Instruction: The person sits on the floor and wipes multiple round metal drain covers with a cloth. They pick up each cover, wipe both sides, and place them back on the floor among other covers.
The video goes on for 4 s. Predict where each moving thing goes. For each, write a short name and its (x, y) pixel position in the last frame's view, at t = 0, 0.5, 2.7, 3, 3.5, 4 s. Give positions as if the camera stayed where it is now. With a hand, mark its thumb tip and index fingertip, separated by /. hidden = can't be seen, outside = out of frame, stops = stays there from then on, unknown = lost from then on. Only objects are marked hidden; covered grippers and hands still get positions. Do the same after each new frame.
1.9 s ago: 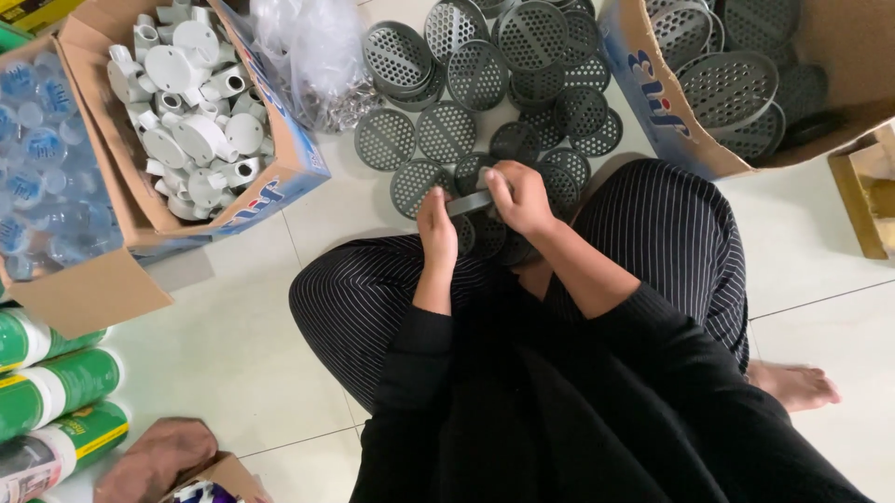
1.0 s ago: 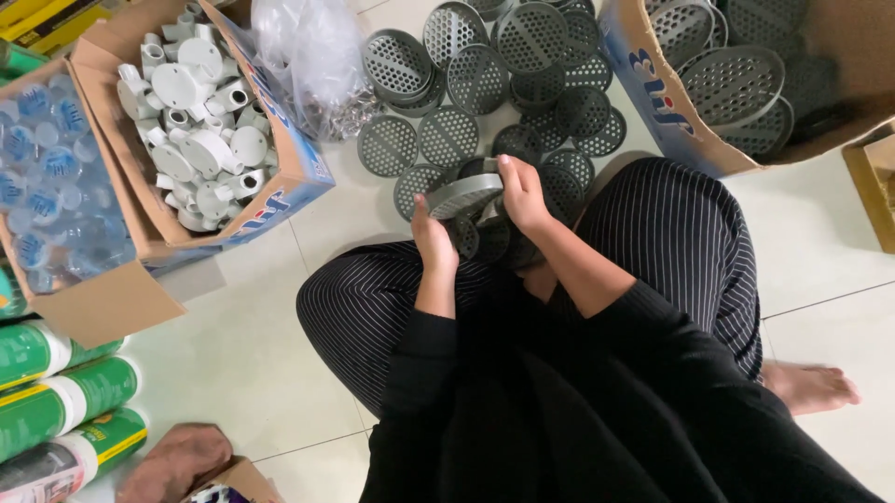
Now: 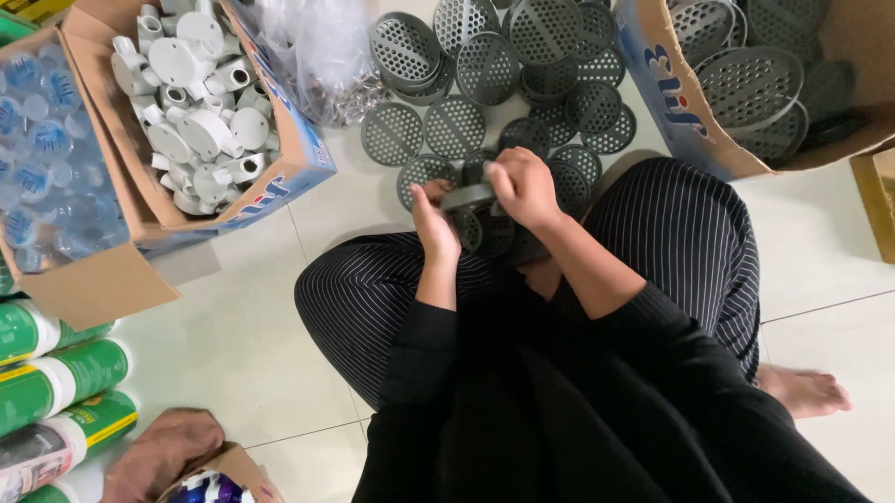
gray wiping cloth: (482, 173) (490, 206) (505, 182) (539, 143) (461, 184) (467, 162)
round perforated gray drain cover: (467, 197) (464, 207) (471, 205) (483, 207) (460, 206) (462, 208)
left hand: (417, 182)/(445, 194) (416, 190)/(436, 218) (424, 195)/(448, 160) (437, 195)/(462, 162) (422, 192)/(439, 160) (421, 193)/(450, 165)
right hand: (493, 167)/(499, 187) (494, 165)/(488, 183) (510, 149)/(494, 136) (542, 162)/(571, 129) (474, 200)/(461, 168) (474, 182)/(459, 167)

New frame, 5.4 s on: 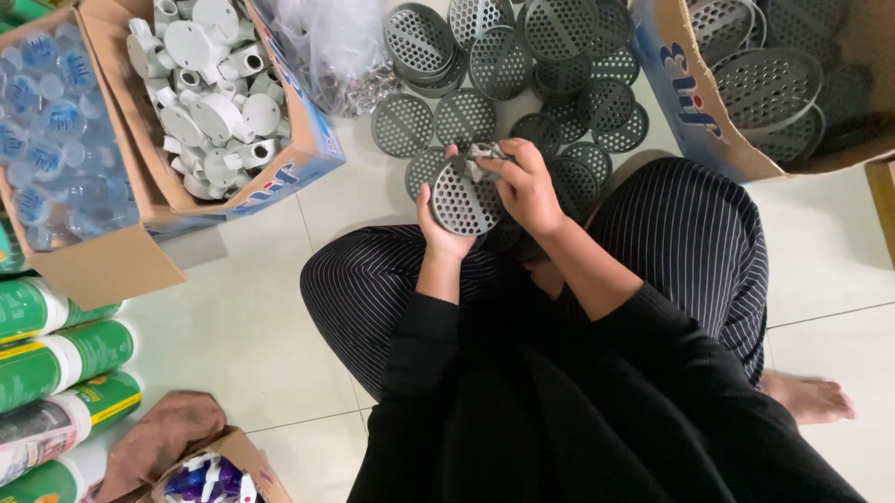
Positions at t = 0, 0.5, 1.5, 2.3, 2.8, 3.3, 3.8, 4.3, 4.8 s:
gray wiping cloth: (482, 156) (437, 241) (502, 181) (478, 165) (475, 203) (517, 156) (643, 109) (633, 80) (596, 85)
round perforated gray drain cover: (466, 197) (436, 188) (468, 183) (472, 185) (470, 190) (469, 179) (704, 20) (718, 25) (718, 25)
round perforated gray drain cover: (499, 61) (499, 61) (499, 61) (499, 61) (499, 61) (499, 61) (499, 61) (499, 61) (475, 123)
left hand: (420, 182)/(445, 148) (395, 192)/(415, 159) (425, 176)/(453, 147) (431, 165)/(470, 146) (432, 173)/(464, 144) (418, 172)/(445, 140) (445, 166)/(474, 157) (534, 133)/(526, 128) (500, 143)/(504, 116)
right hand: (500, 168)/(478, 162) (447, 243)/(432, 238) (480, 213)/(485, 157) (484, 199)/(467, 164) (499, 198)/(478, 187) (503, 169)/(510, 149) (701, 42)/(674, 51) (675, 23)/(653, 19) (654, 37)/(630, 43)

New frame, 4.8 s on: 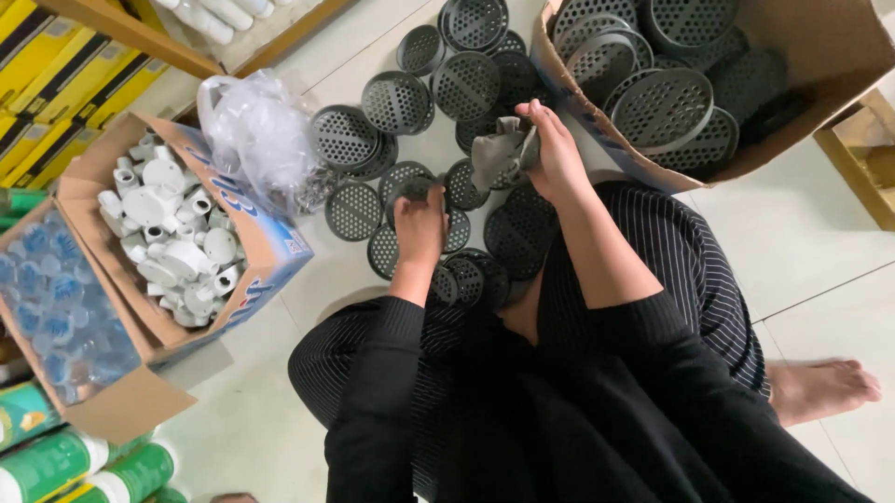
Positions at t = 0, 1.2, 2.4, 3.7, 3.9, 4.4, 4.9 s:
gray wiping cloth: (501, 154) (469, 264) (458, 227) (426, 260) (402, 262) (424, 231) (388, 294)
round perforated gray drain cover: (415, 200) (452, 259) (445, 258) (421, 269) (413, 273) (418, 274) (405, 263)
left hand: (440, 215)/(436, 191) (422, 298)/(434, 286) (448, 281)/(437, 270) (377, 280)/(388, 239) (376, 279)/(388, 237) (362, 273)/(395, 233) (356, 281)/(370, 239)
right hand: (536, 103)/(522, 108) (461, 217)/(461, 221) (456, 209)/(458, 226) (425, 255)/(414, 226) (396, 299)/(376, 274) (406, 280)/(383, 260) (390, 332)/(373, 318)

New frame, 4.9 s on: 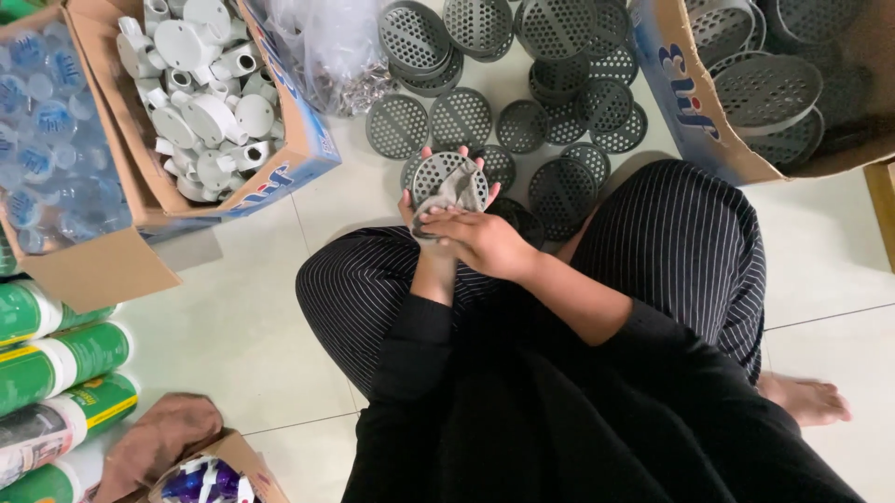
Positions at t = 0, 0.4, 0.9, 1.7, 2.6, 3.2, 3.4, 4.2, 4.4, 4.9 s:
gray wiping cloth: (447, 200) (486, 178) (438, 212) (457, 201) (514, 186) (492, 174) (470, 176) (463, 184) (478, 171) (480, 234)
round perforated gray drain cover: (449, 186) (456, 184) (454, 178) (460, 200) (476, 185) (462, 186) (466, 189) (463, 189) (462, 188) (479, 192)
left hand: (402, 185)/(424, 147) (419, 178)/(439, 139) (408, 175)/(431, 137) (432, 175)/(467, 155) (456, 177)/(462, 166) (412, 173)/(461, 157) (429, 172)/(471, 146) (416, 168)/(456, 145) (433, 182)/(444, 145) (450, 191)/(463, 150)
right hand: (439, 240)/(425, 222) (519, 158)/(519, 129) (447, 227)/(423, 207) (459, 196)/(446, 164) (506, 137)/(496, 157) (482, 190)/(487, 162) (474, 199)/(493, 155) (463, 206)/(448, 183) (472, 190)/(465, 172) (469, 199)/(477, 216)

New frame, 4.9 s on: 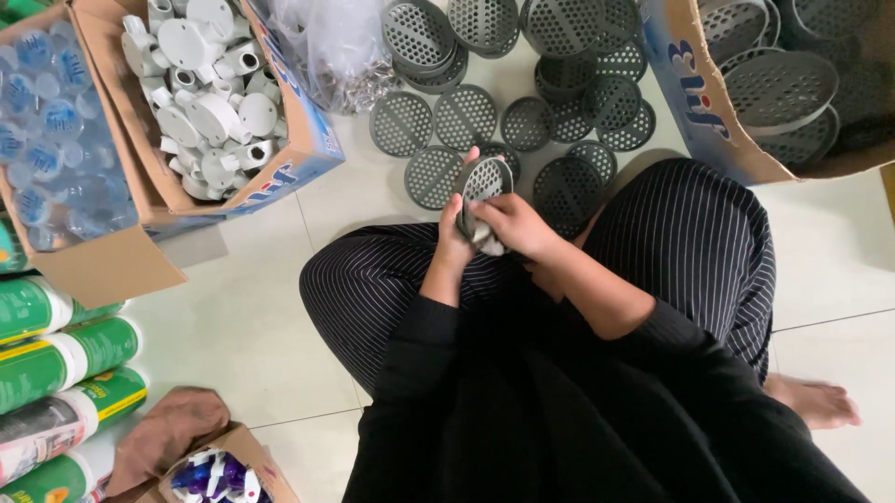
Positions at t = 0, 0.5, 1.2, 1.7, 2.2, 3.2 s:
gray wiping cloth: (485, 235) (466, 184) (525, 233) (537, 163) (652, 84) (463, 178)
round perforated gray drain cover: (484, 193) (470, 188) (469, 243) (545, 84) (838, 24) (838, 24)
small dark perforated drain cover: hidden hidden hidden (473, 226) (477, 215) (468, 194)
left hand: (455, 193)/(468, 151) (433, 173)/(461, 147) (435, 180)/(468, 151) (451, 177)/(456, 168) (505, 259)/(499, 187) (528, 210)/(486, 167)
right hand: (474, 200)/(482, 217) (475, 194)/(454, 175) (501, 204)/(513, 203) (552, 126)/(556, 125) (699, 60)/(673, 54) (479, 208)/(471, 190)

